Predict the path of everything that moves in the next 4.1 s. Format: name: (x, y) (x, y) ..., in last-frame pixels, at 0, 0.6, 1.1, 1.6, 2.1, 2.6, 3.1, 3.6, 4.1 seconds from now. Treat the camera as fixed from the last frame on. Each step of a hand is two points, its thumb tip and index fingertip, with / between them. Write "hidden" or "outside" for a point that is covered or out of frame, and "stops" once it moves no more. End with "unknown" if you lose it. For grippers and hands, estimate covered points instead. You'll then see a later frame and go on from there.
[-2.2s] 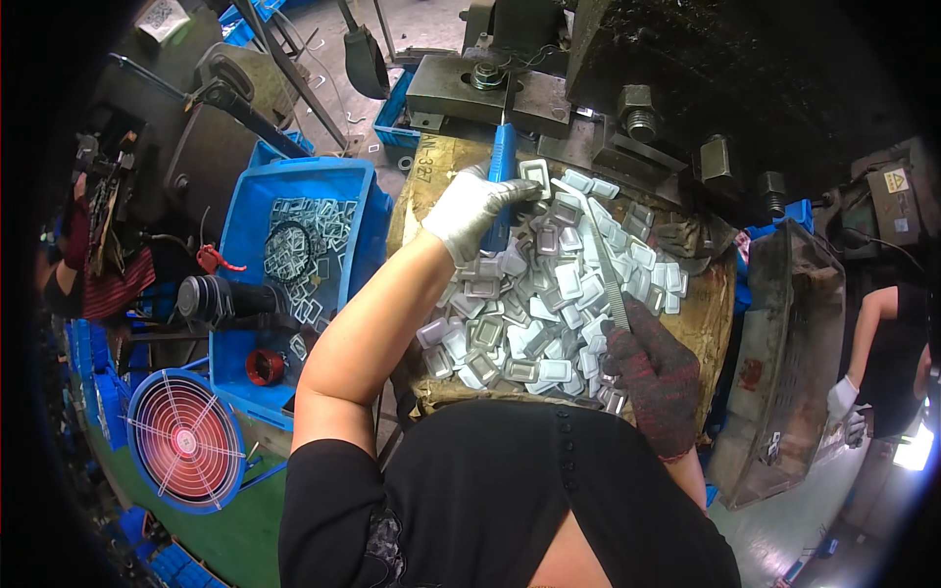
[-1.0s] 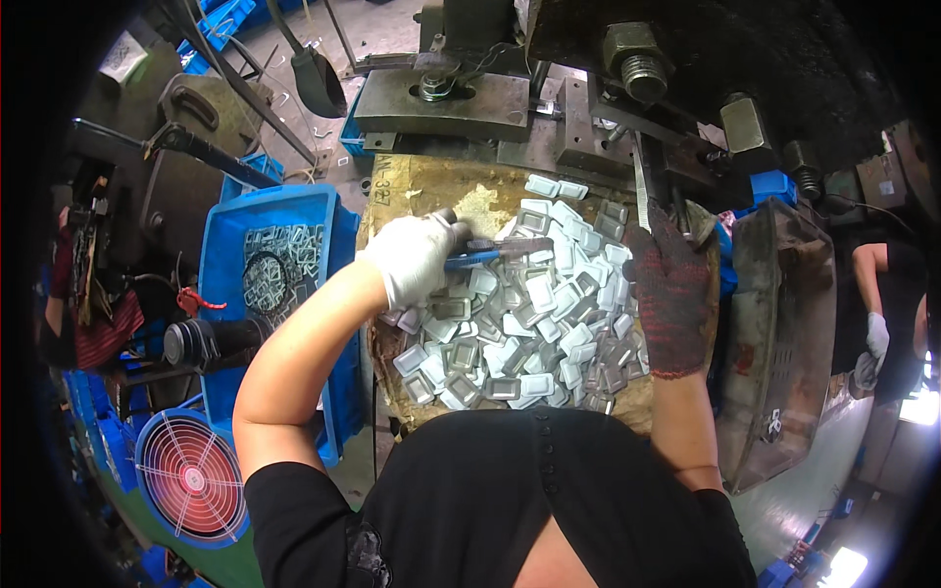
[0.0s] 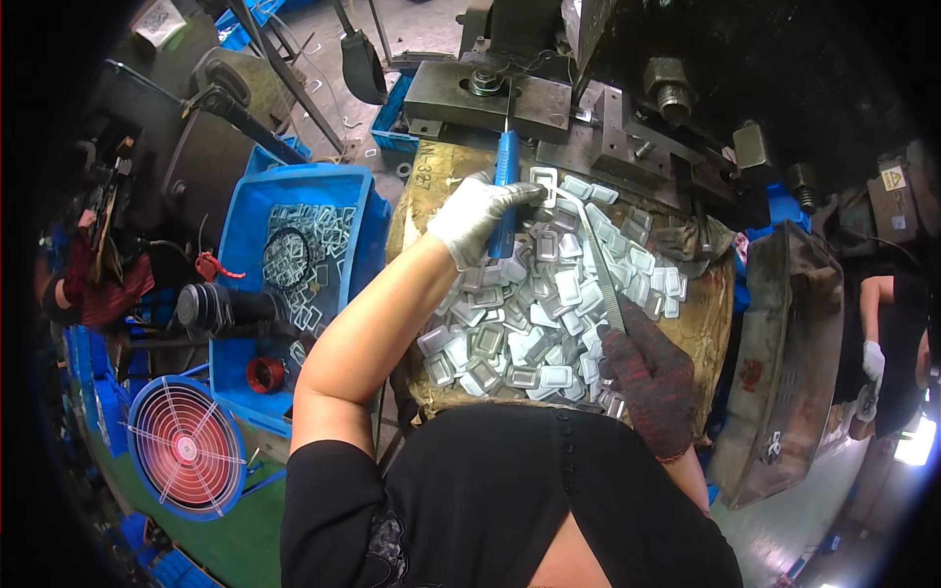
blue-handled flat tool: (507, 159) (555, 140) (546, 120) (490, 174) (509, 159) (508, 155) (530, 150) (594, 128) (573, 152)
long bent metal tweezers: (601, 268) (663, 256) (682, 211) (689, 230) (610, 270) (590, 277) (596, 276) (661, 263) (638, 266)
rectangular metal blank: (544, 187) (631, 181) hidden hidden hidden hidden hidden hidden hidden
rectangular metal blank: hidden hidden hidden (499, 214) (535, 188) (524, 206) (540, 203) (623, 193) (598, 196)
left hand: (542, 188)/(537, 194) (536, 163)/(523, 150) (539, 147)/(516, 143) (503, 219)/(493, 206) (537, 193)/(525, 184) (532, 197)/(515, 189) (540, 198)/(533, 180) (549, 127)/(549, 124) (590, 197)/(563, 156)
right hand: (616, 340)/(620, 306) (662, 318)/(672, 291) (673, 250)/(682, 227) (678, 278)/(688, 249) (618, 342)/(623, 308) (607, 351)/(610, 314) (613, 350)/(619, 315) (668, 329)/(674, 301) (643, 336)/(650, 308)

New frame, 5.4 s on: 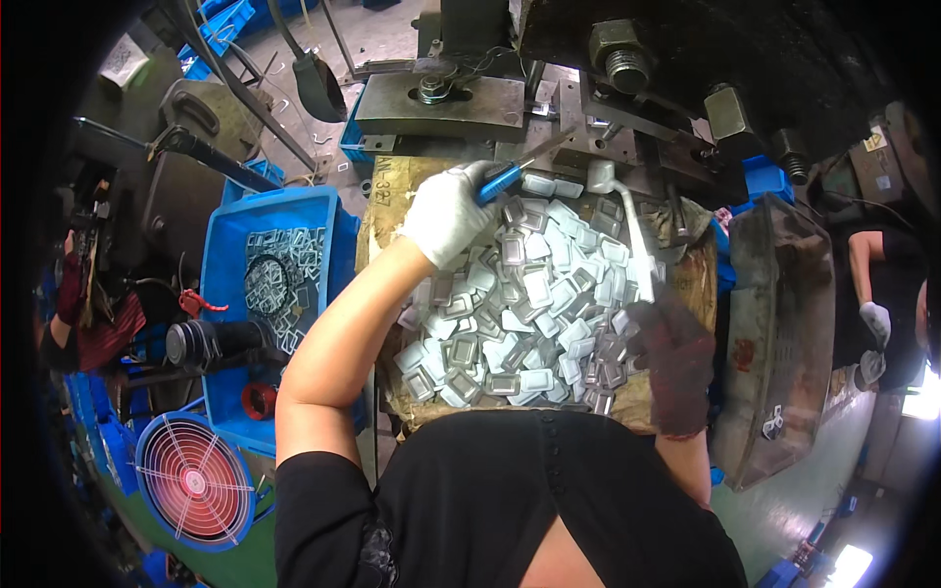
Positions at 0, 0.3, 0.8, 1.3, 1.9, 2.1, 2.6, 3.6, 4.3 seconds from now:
blue-handled flat tool: (512, 173) (543, 200) (520, 212) (467, 170) (470, 180) (491, 170) (528, 91) (461, 173) (459, 169)
long bent metal tweezers: (640, 247) (643, 193) (658, 219) (570, 266) (590, 262) (605, 256) (654, 216) (582, 269) (597, 259)
rectangular metal blank: hidden hidden hidden (494, 187) (538, 184) (559, 178) (620, 143) hidden hidden
rectangular metal blank: hidden hidden hidden hidden hidden hidden hidden (492, 197) (550, 186)
left hand: (515, 205)/(505, 170) (523, 224)/(513, 193) (485, 230)/(485, 210) (502, 198)/(492, 203) (485, 206)/(477, 218) (497, 198)/(479, 196) (517, 120)/(503, 121) (496, 205)/(485, 196) (472, 198)/(450, 201)
right hand: (635, 315)/(638, 288) (638, 233)/(645, 210) (655, 279)/(666, 254) (582, 339)/(592, 302) (601, 335)/(609, 298) (611, 327)/(621, 290) (650, 274)/(661, 244) (596, 336)/(601, 301) (606, 325)/(614, 292)

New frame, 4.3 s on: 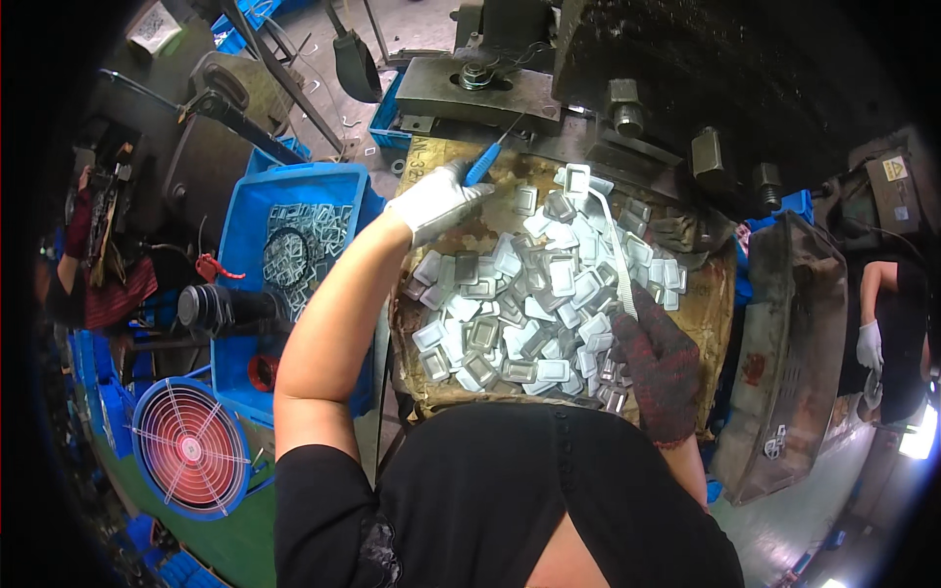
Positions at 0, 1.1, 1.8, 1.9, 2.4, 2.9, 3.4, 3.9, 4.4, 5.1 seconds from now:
blue-handled flat tool: (487, 159) (521, 167) (496, 152) (498, 152) (564, 130) (567, 165) (487, 155) (482, 163) (536, 142) (546, 203)
long bent metal tweezers: (617, 256) (674, 202) (574, 275) (576, 274) (677, 242) (672, 198) (688, 212) (592, 262) (658, 243) (665, 194)
rectangular metal blank: (525, 198) (520, 191) (499, 200) (505, 203) (644, 162) hidden hidden hidden hidden hidden
rectangular metal blank: hidden hidden hidden hidden hidden hidden (508, 187) (519, 176) (621, 165) hidden
left hand: (498, 188)/(475, 190) (516, 193)/(501, 170) (517, 203)/(507, 176) (517, 202)/(506, 179) (529, 152)/(522, 142) (561, 194)/(534, 177) (505, 192)/(489, 174) (513, 184)/(514, 191) (531, 170)/(516, 162) (531, 211)/(520, 191)
right hand: (622, 321)/(632, 290) (662, 244)/(675, 215) (595, 348)/(601, 311) (596, 349)/(602, 309) (671, 307)/(682, 282) (659, 242)/(670, 218) (676, 256)/(693, 229) (605, 333)/(613, 298) (654, 309)/(663, 281) (661, 238)/(667, 217)

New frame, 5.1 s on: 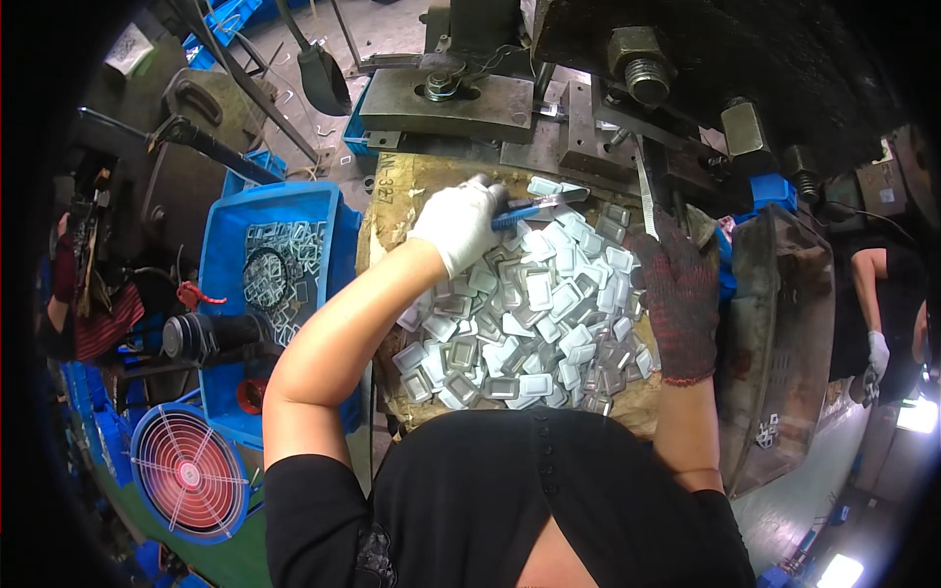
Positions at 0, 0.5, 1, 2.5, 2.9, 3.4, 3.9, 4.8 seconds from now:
blue-handled flat tool: (525, 212) (480, 164) (473, 171) (569, 210) (461, 177) (474, 171) (555, 138) (557, 193)
long bent metal tweezers: (647, 198) (615, 256) (582, 272) (681, 233) (577, 278) (573, 280) (650, 250) (680, 212)
rectangular metal blank: (543, 187) (543, 187) (543, 187) hidden (495, 196) (506, 211) (613, 177) hidden
rectangular metal blank: hidden hidden hidden hidden hidden hidden (541, 203) (517, 193)
left hand: (510, 220)/(497, 201) (505, 201)/(498, 193) (513, 198)/(507, 195) (533, 206)/(540, 197) (493, 204)/(487, 208) (499, 203)/(490, 188) (514, 160)/(508, 153) (527, 209)/(522, 188)
right hand: (643, 245)/(649, 221) (631, 326)/(638, 294) (597, 348)/(601, 312) (668, 285)/(680, 259) (599, 348)/(604, 313) (591, 350)/(596, 313) (646, 317)/(655, 291) (662, 250)/(675, 227)

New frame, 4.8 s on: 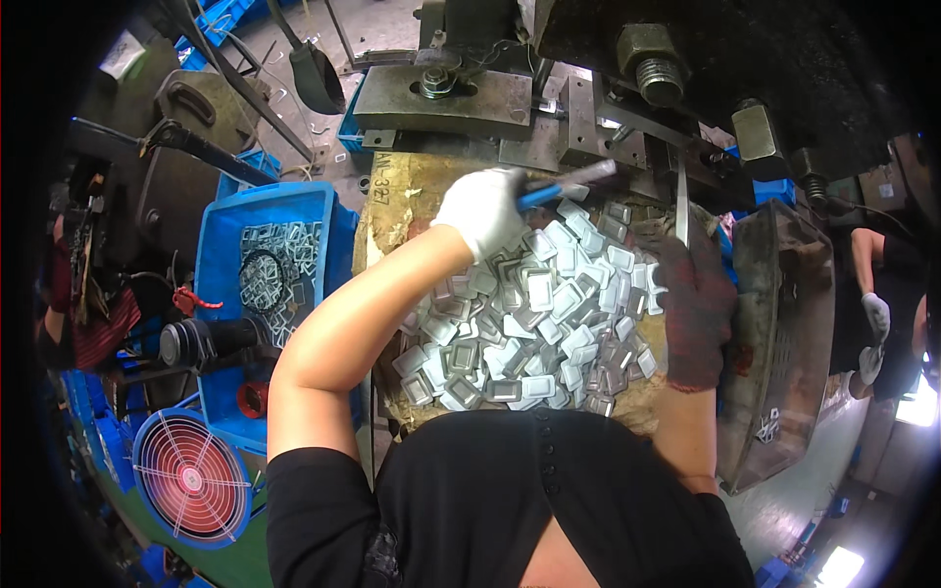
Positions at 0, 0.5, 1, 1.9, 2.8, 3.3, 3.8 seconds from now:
blue-handled flat tool: (556, 190) (463, 170) (498, 159) (565, 254) (475, 177) (496, 159) (548, 126)
long bent metal tweezers: (682, 209) (577, 267) (632, 246) (665, 194) (584, 277) (605, 262) (666, 235)
rectangular metal blank: (515, 190) (499, 185) (587, 170) hidden hidden hidden hidden
rectangular metal blank: hidden hidden hidden hidden (510, 195) (532, 178) (634, 155)
left hand: (525, 206)/(520, 185) (498, 190)/(495, 194) (501, 187)/(478, 183) (521, 257)/(542, 236) (502, 205)/(498, 213) (527, 189)/(521, 193) (519, 145)/(509, 137)
right hand: (665, 249)/(677, 224) (595, 344)/(600, 305) (634, 317)/(644, 285) (659, 237)/(672, 211) (599, 353)/(604, 312) (614, 338)/(622, 304) (663, 298)/(672, 272)

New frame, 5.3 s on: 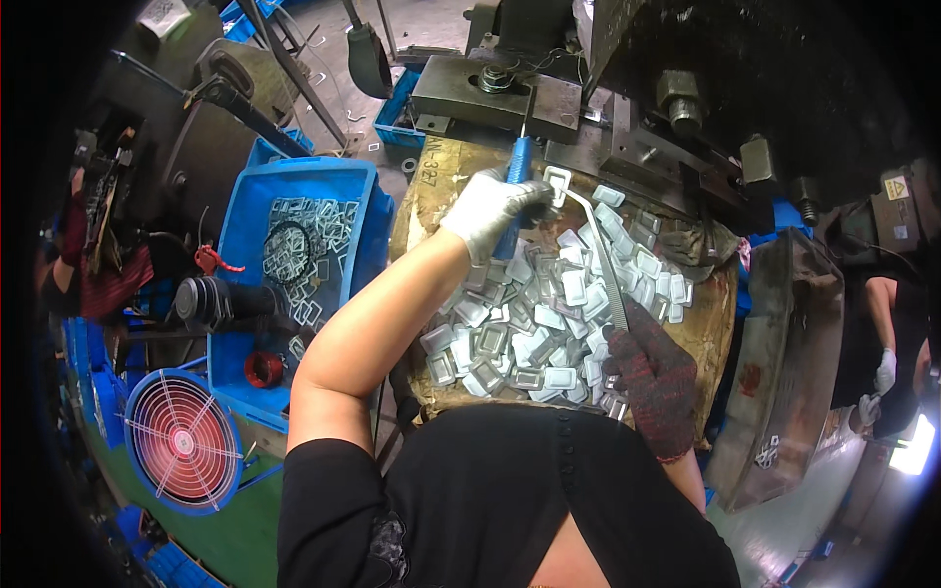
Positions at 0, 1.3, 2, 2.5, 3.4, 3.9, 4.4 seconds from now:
blue-handled flat tool: (519, 165) (555, 195) (584, 304) (472, 153) (522, 148) (553, 140) (583, 106)
long bent metal tweezers: (607, 269) (672, 202) (720, 238) (686, 258) (618, 266) (632, 257) (686, 217)
rectangular metal blank: hidden hidden hidden hidden (554, 176) (594, 184) hidden
left hand: (549, 187)/(543, 194) (543, 218)/(534, 196) (564, 295)/(591, 269) (506, 181)/(497, 171) (553, 178)/(547, 161) (562, 173)/(543, 156) (567, 130)/(555, 126)
right hand: (620, 339)/(624, 307) (660, 251)/(670, 228) (704, 274)/(718, 255) (685, 316)/(696, 292) (626, 342)/(631, 308) (643, 331)/(647, 299) (680, 265)/(688, 244)

